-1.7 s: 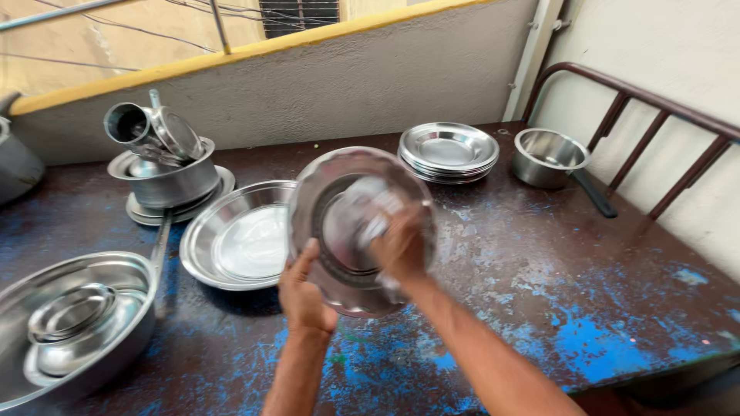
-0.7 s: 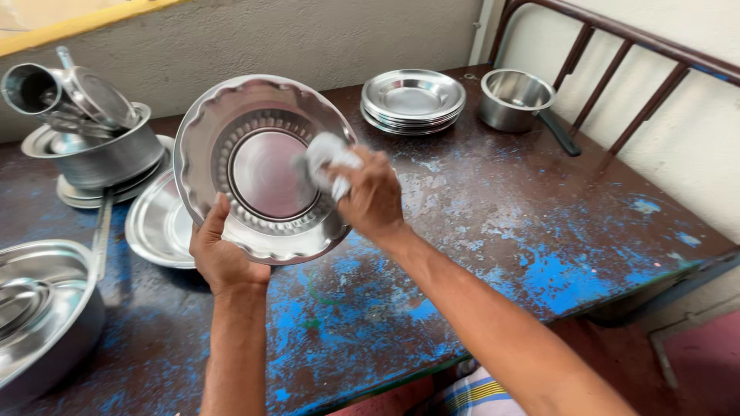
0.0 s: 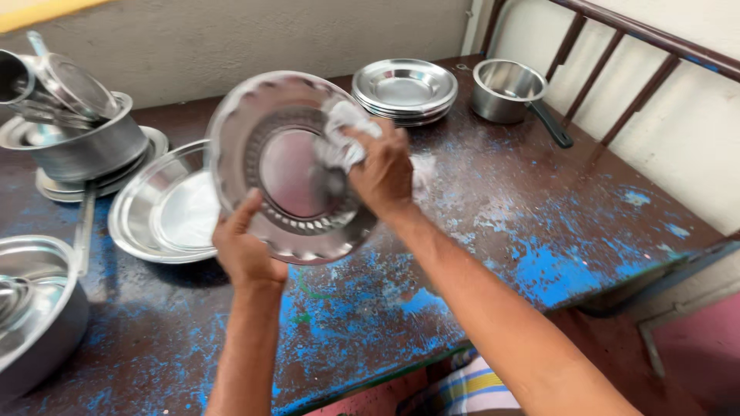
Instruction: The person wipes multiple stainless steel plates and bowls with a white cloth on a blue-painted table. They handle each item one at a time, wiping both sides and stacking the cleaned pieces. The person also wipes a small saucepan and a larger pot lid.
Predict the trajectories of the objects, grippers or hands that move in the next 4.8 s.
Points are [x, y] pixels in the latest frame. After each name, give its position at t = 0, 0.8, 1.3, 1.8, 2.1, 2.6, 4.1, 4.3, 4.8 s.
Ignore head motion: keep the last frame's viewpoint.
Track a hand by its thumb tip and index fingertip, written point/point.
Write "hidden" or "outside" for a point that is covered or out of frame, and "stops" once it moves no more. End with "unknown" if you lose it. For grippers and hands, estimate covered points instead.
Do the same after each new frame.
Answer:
fluted stainless steel bowl: [297, 169] [309, 184] [308, 182] [301, 163] [282, 151] [348, 130] [311, 159] [308, 144] [270, 154]
white cloth: [347, 136] [365, 195] [354, 190] [370, 219] [351, 277] [359, 288] [357, 198] [373, 168] [353, 180]
left hand: [255, 198]/[243, 181] [266, 203]/[251, 179] [251, 203]/[248, 187] [238, 203]/[250, 191] [221, 196]/[233, 183] [372, 230]/[358, 192] [290, 159]/[310, 173] [242, 150]/[273, 152] [190, 141]/[228, 191]
right hand: [342, 148]/[346, 130] [379, 194]/[373, 165] [391, 118]/[388, 111] [396, 160]/[387, 155] [403, 148]/[361, 152] [393, 163]/[376, 169] [378, 142]/[380, 107] [374, 52]/[393, 17] [295, 53]/[300, 48]

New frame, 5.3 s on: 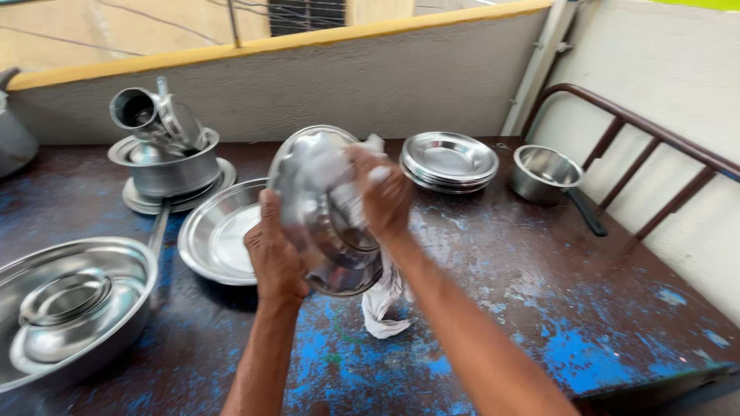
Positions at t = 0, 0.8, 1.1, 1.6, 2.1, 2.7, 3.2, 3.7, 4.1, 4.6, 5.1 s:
fluted stainless steel bowl: [328, 214] [349, 234] [343, 256] [353, 250] [357, 260] [395, 256] [411, 253] [398, 256] [397, 249] [385, 253] [398, 249]
white cloth: [376, 237] [393, 253] [352, 204] [392, 231] [369, 199] [443, 242] [442, 204] [455, 213] [446, 243] [469, 233] [461, 268]
left hand: [269, 200]/[299, 215] [351, 235]/[349, 235] [342, 238]/[339, 236] [358, 247]/[355, 240] [365, 230]/[353, 205] [421, 236]/[409, 200] [431, 239]/[419, 212] [419, 234]/[411, 207] [411, 238]/[396, 207] [398, 244]/[387, 213] [403, 251]/[393, 219]
right hand: [336, 203]/[326, 186] [368, 147]/[364, 148] [328, 187]/[335, 190] [344, 171]/[351, 178] [347, 179]/[355, 170] [450, 172]/[443, 166] [442, 176]/[437, 170] [424, 184]/[423, 173] [453, 179]/[444, 179] [451, 180]/[441, 181] [475, 189]/[464, 187]

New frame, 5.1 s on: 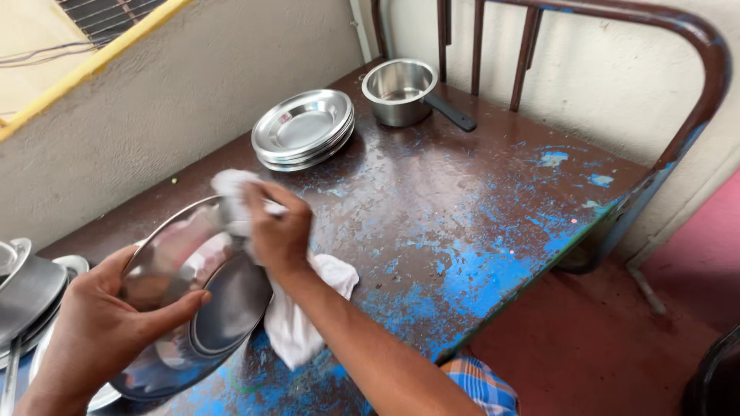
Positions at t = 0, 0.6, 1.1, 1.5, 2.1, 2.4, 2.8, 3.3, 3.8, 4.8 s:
fluted stainless steel bowl: [197, 300] [203, 314] [189, 312] [198, 307] [205, 288] [214, 298] [201, 291] [193, 290] [183, 290] [192, 287]
white cloth: [283, 277] [219, 241] [233, 246] [232, 252] [278, 239] [278, 243] [294, 281] [293, 279] [281, 281] [281, 276]
left hand: [197, 302]/[178, 268] [196, 291]/[179, 258] [171, 286]/[163, 258] [184, 284]/[171, 253] [201, 333]/[189, 318] [211, 292]/[190, 261] [204, 281]/[176, 261] [183, 295]/[165, 262] [178, 293]/[164, 265] [199, 288]/[181, 269]
right hand: [246, 186]/[242, 186] [147, 245]/[150, 242] [142, 255]/[151, 256] [147, 261]/[151, 251] [216, 187]/[224, 184] [162, 227]/[174, 215] [263, 175]/[263, 178] [256, 178]/[259, 181] [238, 181]/[241, 179] [243, 175]/[247, 179]

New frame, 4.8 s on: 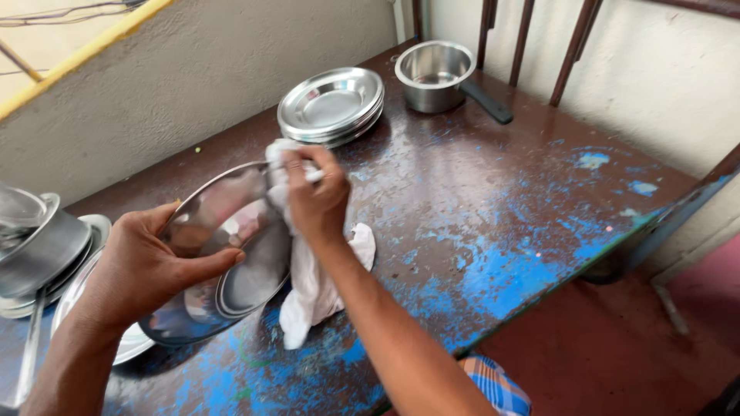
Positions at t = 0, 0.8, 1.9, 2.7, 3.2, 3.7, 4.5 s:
fluted stainless steel bowl: [223, 257] [215, 278] [208, 260] [193, 263] [198, 266] [199, 255] [218, 250]
white cloth: [310, 257] [283, 214] [302, 232] [295, 199] [248, 224] [249, 217] [273, 213]
left hand: [230, 258]/[215, 238] [219, 256]/[213, 233] [205, 253]/[189, 229] [196, 255]/[182, 237] [216, 249]/[196, 227] [219, 248]/[203, 218] [232, 245]/[223, 225]
right hand: [283, 150]/[285, 155] [189, 176]/[195, 162] [278, 172]/[289, 147] [281, 173]/[307, 156] [229, 170]/[235, 169] [231, 159]/[228, 156] [266, 155]/[269, 134]

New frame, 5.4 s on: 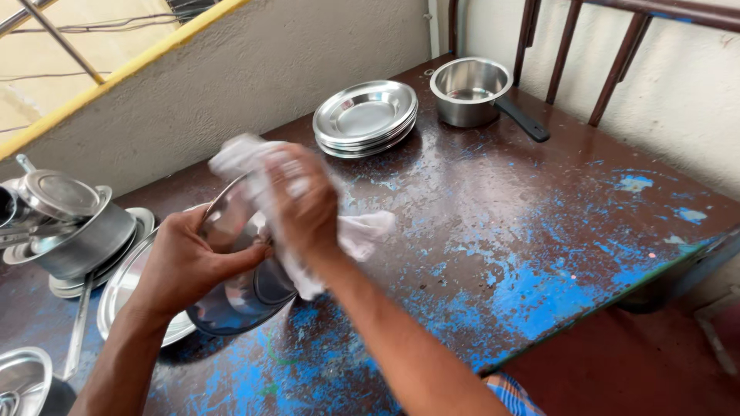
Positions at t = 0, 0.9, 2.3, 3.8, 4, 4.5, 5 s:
fluted stainless steel bowl: [246, 261] [248, 244] [250, 251] [246, 247] [227, 256] [213, 269] [228, 290]
white cloth: [295, 214] [311, 211] [244, 237] [243, 240] [287, 243] [281, 256] [254, 265]
left hand: [259, 253]/[242, 235] [256, 288]/[248, 274] [226, 245]/[216, 227] [225, 252]/[218, 229] [235, 266]/[219, 240] [226, 278]/[208, 244] [219, 276]/[188, 252]
right hand: [279, 171]/[284, 163] [294, 158]/[296, 152] [179, 224]/[184, 206] [160, 242]/[159, 221] [277, 153]/[277, 150] [260, 156]/[261, 154] [162, 223]/[170, 202]

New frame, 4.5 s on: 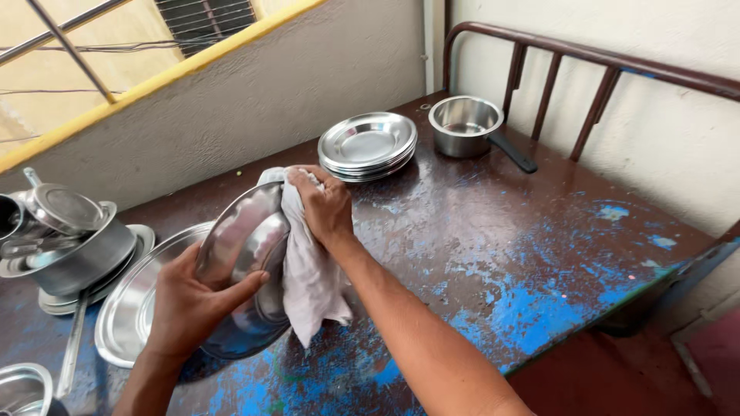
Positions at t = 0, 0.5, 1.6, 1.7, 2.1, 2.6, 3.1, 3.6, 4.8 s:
fluted stainless steel bowl: [247, 268] [258, 289] [247, 266] [253, 281] [257, 266] [256, 261] [265, 282] [285, 263] [246, 268]
white cloth: [308, 260] [294, 265] [319, 256] [271, 221] [289, 221] [319, 245] [295, 210] [340, 275] [315, 265]
left hand: [260, 277]/[243, 245] [252, 276]/[222, 252] [259, 261]/[242, 244] [264, 258]/[251, 231] [267, 258]/[250, 238] [267, 261]/[253, 244] [278, 273]/[270, 250] [291, 274]/[279, 248] [254, 264]/[235, 236]
right hand: [296, 166]/[294, 165] [217, 220]/[221, 203] [306, 179]/[305, 171] [240, 202]/[240, 189] [275, 175]/[270, 170] [300, 184]/[298, 181] [281, 201]/[276, 188] [355, 192]/[348, 188] [314, 169]/[313, 171]

